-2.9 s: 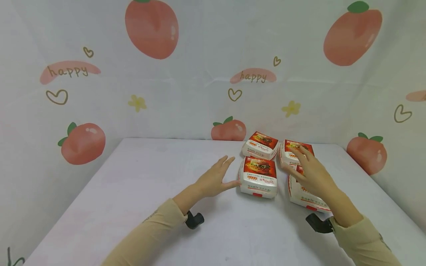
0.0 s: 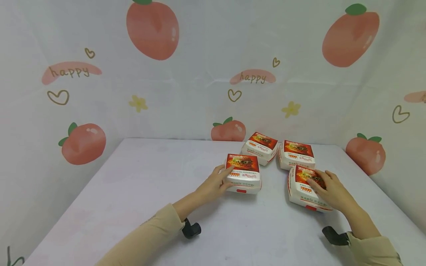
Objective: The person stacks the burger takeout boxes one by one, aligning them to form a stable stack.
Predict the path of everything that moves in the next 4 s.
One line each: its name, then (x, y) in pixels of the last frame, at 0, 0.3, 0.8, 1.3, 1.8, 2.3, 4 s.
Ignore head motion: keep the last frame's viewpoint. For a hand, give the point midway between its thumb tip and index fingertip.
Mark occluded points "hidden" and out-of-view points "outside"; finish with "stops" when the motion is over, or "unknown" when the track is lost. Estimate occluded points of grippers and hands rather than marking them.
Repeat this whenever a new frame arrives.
red and white burger box: (243, 174) (229, 174) (217, 176) (217, 177) (216, 181) stops
red and white burger box: (310, 188) (310, 188) (310, 188) (310, 188) (308, 187) (308, 187) (283, 166)
left hand: (233, 177) (217, 177) (206, 179) (204, 181) (201, 181) (201, 182) unknown
right hand: (312, 177) (311, 176) (311, 177) (311, 177) (309, 181) (309, 185) (283, 164)

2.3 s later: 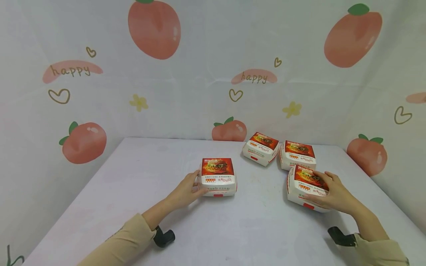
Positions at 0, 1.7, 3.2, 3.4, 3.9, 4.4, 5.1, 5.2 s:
red and white burger box: (309, 188) (285, 166) (252, 158) (248, 158) (239, 158) (231, 159) (223, 161) (222, 162)
right hand: (310, 186) (284, 164) (251, 157) (246, 157) (236, 157) (227, 158) (219, 161) (219, 160)

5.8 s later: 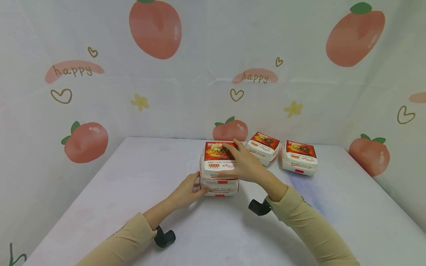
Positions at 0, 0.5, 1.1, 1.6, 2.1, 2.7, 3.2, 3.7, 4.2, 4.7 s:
left hand: (204, 181) (206, 181) (206, 181) (206, 181) (201, 179) (201, 170) (203, 169) unknown
right hand: (218, 160) (218, 160) (216, 159) (217, 159) (217, 159) (223, 155) (239, 150) (260, 154) (290, 155) (303, 161)

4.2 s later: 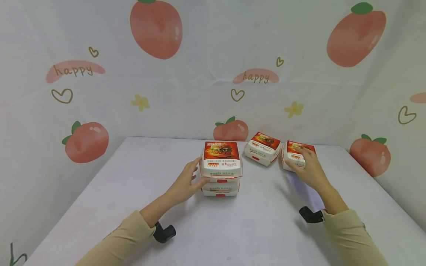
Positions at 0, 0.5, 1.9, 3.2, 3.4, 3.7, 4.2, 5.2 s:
red and white burger box: (300, 157) (300, 157) (302, 155) (301, 146) (299, 145) (296, 143) (290, 140) (273, 136)
right hand: (290, 155) (304, 161) (307, 161) (306, 153) (305, 151) (301, 149) (297, 146) (280, 144)

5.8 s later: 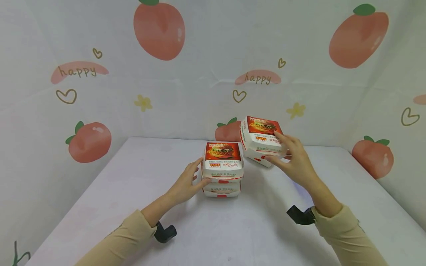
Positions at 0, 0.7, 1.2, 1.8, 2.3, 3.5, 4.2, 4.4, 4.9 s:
red and white burger box: (262, 137) (248, 139) (237, 142) (231, 143) (228, 144) stops
right hand: (270, 146) (256, 147) (245, 149) (238, 151) (233, 151) (227, 152) (227, 152) stops

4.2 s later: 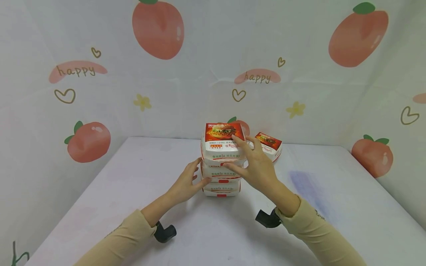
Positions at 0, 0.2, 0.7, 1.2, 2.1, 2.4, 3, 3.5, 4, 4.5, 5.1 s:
red and white burger box: (267, 147) (267, 147) (267, 147) (267, 147) (267, 147) (267, 147) (264, 149) (265, 149) (266, 148) (269, 144) (275, 142)
left hand: (204, 169) (204, 169) (203, 167) (202, 154) unknown
right hand: (227, 151) (228, 151) (230, 151) (252, 139) (272, 151) (269, 152) (267, 153) (268, 152) (270, 152) (273, 149) (279, 146)

